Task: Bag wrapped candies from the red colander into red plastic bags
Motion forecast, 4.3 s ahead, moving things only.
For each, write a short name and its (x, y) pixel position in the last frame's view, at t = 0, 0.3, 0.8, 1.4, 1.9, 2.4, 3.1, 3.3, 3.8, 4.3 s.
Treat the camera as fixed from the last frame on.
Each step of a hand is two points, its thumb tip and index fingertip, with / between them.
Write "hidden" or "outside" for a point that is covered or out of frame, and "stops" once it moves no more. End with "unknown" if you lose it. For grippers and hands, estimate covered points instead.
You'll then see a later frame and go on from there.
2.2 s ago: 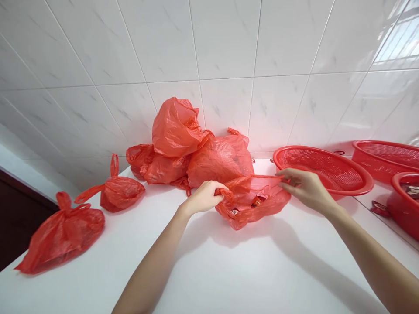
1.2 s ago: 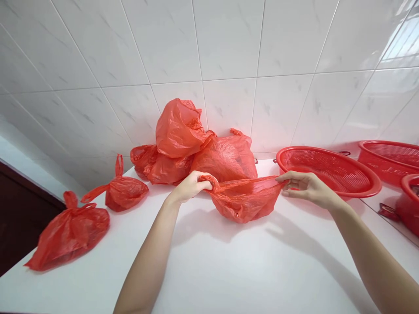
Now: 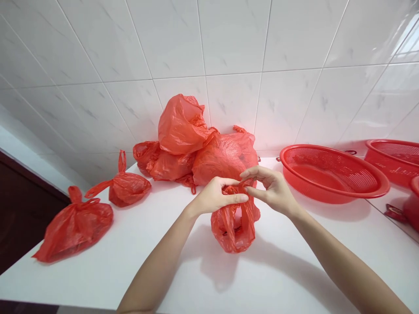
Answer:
red plastic bag: (234, 222) (232, 213) (240, 194) (242, 218) (237, 224) (238, 210) (249, 204) (244, 202) (249, 200) (244, 202)
left hand: (249, 197)/(250, 189) (245, 185)/(243, 189) (227, 177)/(224, 178) (231, 195)/(237, 193) (239, 197)/(242, 193) (229, 188)/(233, 186) (247, 193)/(253, 195) (239, 185)/(241, 183) (248, 193)/(248, 201) (252, 198)/(251, 185)
right hand: (241, 188)/(242, 180) (242, 212)/(229, 175) (266, 165)/(265, 178) (229, 195)/(236, 201) (223, 209)/(232, 209) (231, 185)/(232, 201) (239, 179)/(244, 189) (239, 179)/(240, 189) (241, 184)/(245, 188) (239, 183)/(235, 193)

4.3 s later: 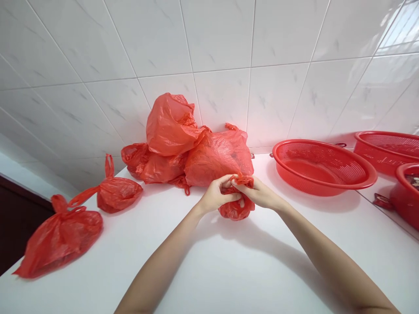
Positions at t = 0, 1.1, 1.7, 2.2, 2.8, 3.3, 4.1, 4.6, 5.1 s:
red plastic bag: (237, 201) (229, 189) (225, 187) (230, 197) (209, 198) (115, 219) stops
left hand: (244, 197)/(243, 184) (225, 171)/(226, 170) (215, 174)/(210, 168) (233, 187)/(233, 180) (208, 186)/(205, 179) (80, 202)/(73, 205) (227, 122)/(227, 121) (227, 126)/(224, 128) (218, 97)/(217, 98)
right hand: (230, 182)/(227, 192) (238, 176)/(237, 177) (243, 191)/(240, 196) (236, 185)/(240, 189) (234, 191)/(229, 177) (256, 202)/(253, 202) (253, 223)/(252, 227) (250, 227)/(251, 228) (249, 225)/(251, 228)

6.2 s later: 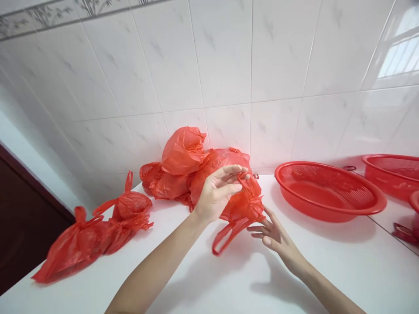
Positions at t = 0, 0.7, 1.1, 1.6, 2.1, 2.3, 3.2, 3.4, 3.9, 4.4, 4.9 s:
red plastic bag: (244, 202) (252, 230) (262, 238) (257, 232) (262, 219) (264, 219) (251, 228) (252, 227) (249, 229) (250, 234) (249, 235)
left hand: (243, 186)/(241, 170) (242, 219)/(237, 199) (252, 237)/(250, 214) (223, 209)/(229, 206) (231, 234)/(244, 241) (240, 233)/(255, 230) (212, 223)/(221, 226) (221, 223)/(232, 217) (236, 237)/(243, 245) (226, 247)/(232, 228) (237, 245)/(237, 237)
right hand: (263, 233)/(260, 203) (264, 222)/(264, 211) (269, 222)/(263, 211) (278, 231)/(274, 233) (278, 222)/(278, 213) (280, 220)/(280, 208) (291, 236)/(275, 215) (286, 233)/(271, 214) (263, 229)/(259, 225) (286, 239)/(269, 223) (268, 230)/(254, 227)

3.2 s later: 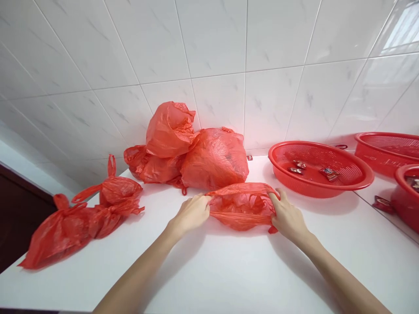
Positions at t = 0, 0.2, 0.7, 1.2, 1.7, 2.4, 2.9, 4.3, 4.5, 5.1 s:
red colander: (320, 168) (320, 168) (320, 168) (320, 168) (320, 168) (320, 168) (320, 168) (320, 168) (320, 168) (320, 157)
left hand: (203, 205)/(213, 207) (213, 204)/(224, 198) (228, 216)/(235, 223) (218, 226)/(224, 208) (228, 224)/(229, 216) (219, 222)/(232, 216) (217, 211)/(222, 219) (227, 220)/(230, 207) (226, 221)/(230, 207) (222, 214)/(229, 212)
right hand: (280, 212)/(267, 194) (276, 210)/(263, 193) (255, 207)/(250, 204) (275, 215)/(260, 201) (259, 209)/(245, 207) (262, 213)/(255, 209) (260, 208)/(253, 208) (258, 223)/(254, 205) (259, 206)/(260, 199) (301, 183)/(305, 185)

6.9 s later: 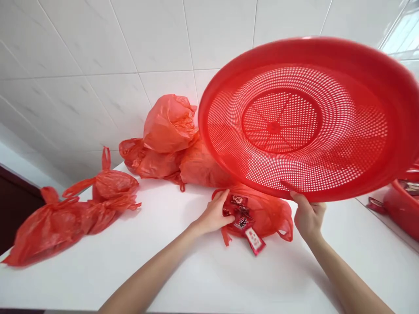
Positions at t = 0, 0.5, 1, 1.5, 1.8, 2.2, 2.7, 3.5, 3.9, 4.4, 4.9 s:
red plastic bag: (255, 214) (255, 213) (251, 211) (251, 211) (251, 211) (251, 211) (251, 212) (255, 210) (252, 207) (247, 206) (245, 206)
red colander: (304, 120) (316, 165) (331, 174) stops
red candy packet with white label: (254, 240) (266, 267) (270, 267) (243, 212) (247, 210) (247, 218) hidden hidden hidden hidden hidden
red candy packet with gold floral pattern: (237, 194) (229, 212) (229, 212) (229, 212) (229, 212) (229, 212) (229, 212) (229, 212) (229, 212) (229, 212) (235, 206)
red candy packet with black and white print: (242, 222) (242, 222) (242, 222) (242, 222) (242, 222) (242, 222) (242, 222) hidden hidden (248, 208) hidden
left hand: (232, 218)/(231, 189) (228, 217)/(234, 199) (272, 290)/(277, 280) (241, 206)/(242, 200) (249, 218)/(249, 210) (238, 216)/(249, 210) (223, 217)/(228, 205) (223, 213)/(227, 197) (217, 207)/(224, 197) (218, 204)/(223, 199) (229, 211)/(236, 198)
right hand: (293, 190)/(292, 192) (303, 183)/(302, 186) (281, 185)/(282, 184) (255, 212)/(252, 201) (251, 211)/(250, 213) (250, 213)/(249, 210) (253, 211)/(245, 206) (236, 229)/(227, 219) (245, 218)/(236, 215) (250, 213)/(246, 207) (250, 216)/(244, 214)

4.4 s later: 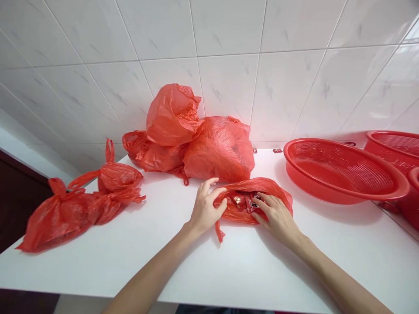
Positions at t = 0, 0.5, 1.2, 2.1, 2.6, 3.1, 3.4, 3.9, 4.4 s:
red candy packet with gold floral pattern: (238, 201) (240, 202) (244, 200) (248, 204) (249, 203) (249, 210) (248, 209) (242, 195) (242, 195)
red candy packet with black and white print: (253, 204) hidden hidden hidden hidden hidden hidden (261, 200) (261, 200)
left hand: (222, 198)/(228, 193) (233, 206)/(241, 193) (248, 204)/(246, 192) (248, 209)/(248, 200) (250, 209)/(252, 203) (252, 213)/(254, 207) (253, 215)/(255, 209) (233, 205)/(238, 193) (224, 205)/(226, 183)
right hand: (255, 209)/(250, 202) (254, 211)/(248, 209) (255, 199)/(254, 206) (251, 212)/(248, 205) (249, 215)/(249, 208) (251, 208)/(246, 209) (249, 208)/(249, 212) (263, 202)/(260, 201) (279, 194)/(275, 181)

